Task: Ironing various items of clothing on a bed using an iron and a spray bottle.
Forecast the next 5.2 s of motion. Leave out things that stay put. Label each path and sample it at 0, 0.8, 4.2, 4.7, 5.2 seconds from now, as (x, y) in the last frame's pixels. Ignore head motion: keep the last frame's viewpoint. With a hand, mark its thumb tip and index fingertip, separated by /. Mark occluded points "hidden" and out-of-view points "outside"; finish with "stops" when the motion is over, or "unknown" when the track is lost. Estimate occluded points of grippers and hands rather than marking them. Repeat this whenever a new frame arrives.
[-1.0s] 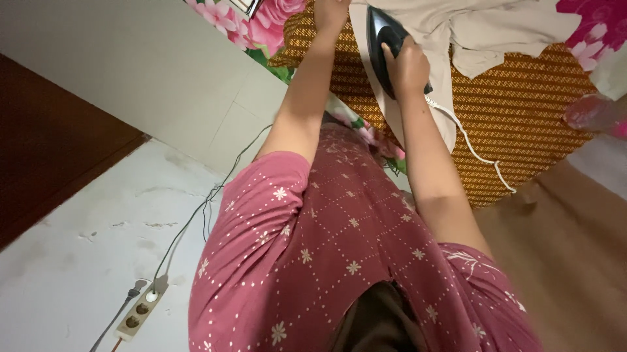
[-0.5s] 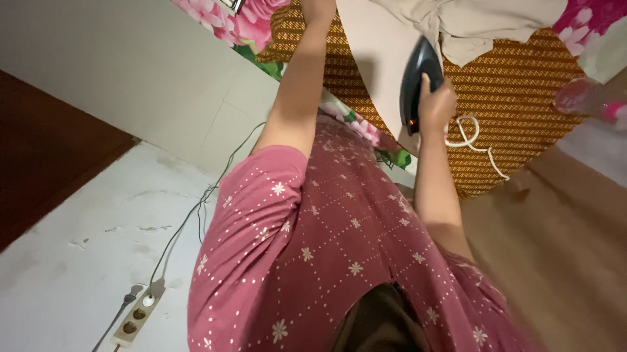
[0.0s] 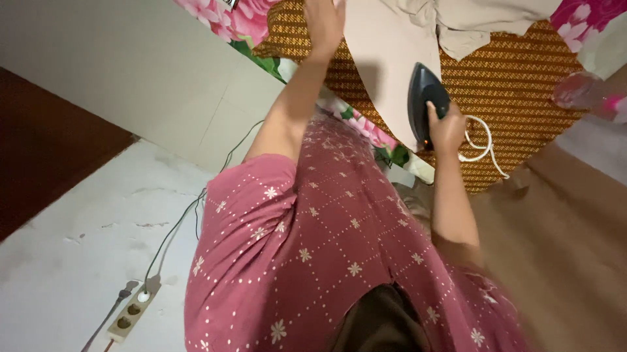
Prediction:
dark electric iron with white cord: (428, 104) (416, 78) (382, 81) (386, 110) (370, 49)
left hand: outside (357, 77)/(359, 26) unknown
right hand: (430, 101)/(445, 106) (414, 71)/(432, 77) (373, 76)/(395, 74) (373, 111)/(392, 110) (365, 44)/(384, 45)

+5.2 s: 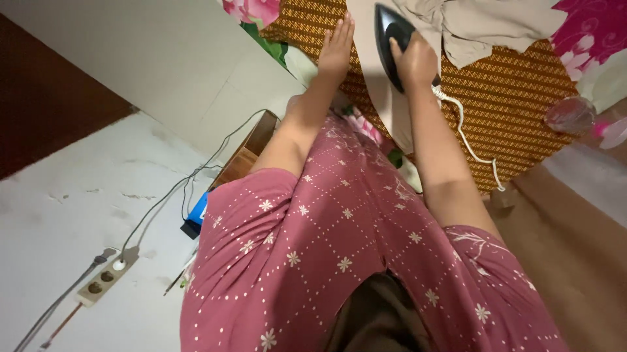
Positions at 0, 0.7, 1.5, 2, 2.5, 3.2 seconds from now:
dark electric iron with white cord: (401, 47) (449, 92) (526, 146) (493, 155) (503, 174) (503, 174)
beige long-sleeved shirt: (431, 22) (431, 22) (431, 22) (421, 50) (426, 51) (449, 62)
left hand: (337, 52)/(354, 14) (330, 52)/(351, 18) (353, 41)/(341, 11) (363, 37)/(361, 41) (355, 30)/(366, 29) (370, 43)/(375, 40)
right hand: (391, 42)/(410, 44) (448, 80)/(464, 91) (505, 133)/(512, 146) (455, 137)/(471, 135) (452, 128)/(479, 130) (493, 88)/(487, 88)

